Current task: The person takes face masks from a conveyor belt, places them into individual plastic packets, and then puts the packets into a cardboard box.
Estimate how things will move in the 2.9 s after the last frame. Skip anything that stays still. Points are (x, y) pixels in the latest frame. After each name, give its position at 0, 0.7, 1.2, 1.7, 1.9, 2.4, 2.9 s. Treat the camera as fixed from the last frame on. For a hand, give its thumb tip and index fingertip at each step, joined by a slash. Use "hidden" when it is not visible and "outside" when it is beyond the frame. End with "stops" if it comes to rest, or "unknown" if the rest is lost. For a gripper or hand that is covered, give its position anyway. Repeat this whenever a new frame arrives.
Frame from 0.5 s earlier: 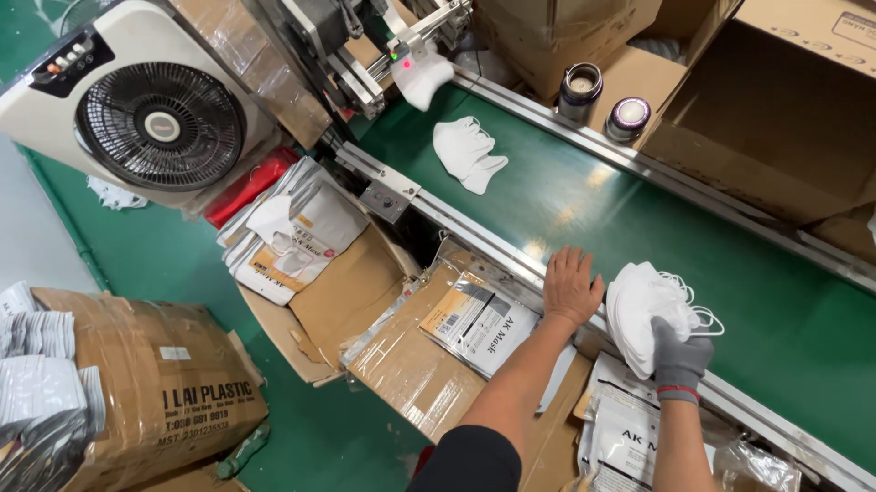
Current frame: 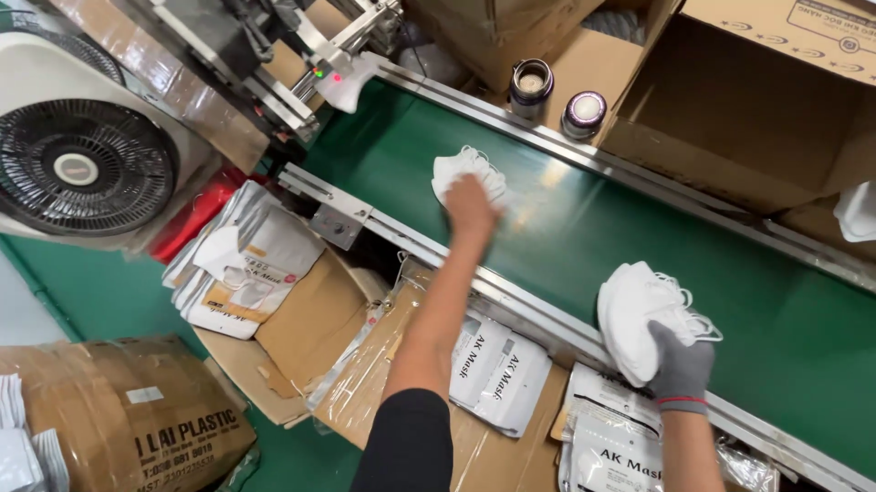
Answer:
thick stack of white face masks: (641, 318) (551, 267) (542, 275) (559, 333) (540, 358) (558, 357) (493, 361)
AK Mask plastic packet: (486, 366) (486, 366) (486, 366) (448, 371) (448, 369) (452, 347) (448, 342)
left hand: (505, 206)/(474, 186) (532, 277)/(536, 247) (538, 298)/(539, 254) (465, 361)/(464, 363) (480, 349)/(479, 348) (471, 338)/(474, 339) (480, 362)/(481, 353)
right hand: (656, 323)/(669, 309) (562, 270)/(565, 245) (532, 295)/(553, 254) (558, 345)/(571, 323) (552, 363)/(562, 338) (567, 365)/(574, 345) (493, 403)/(493, 377)

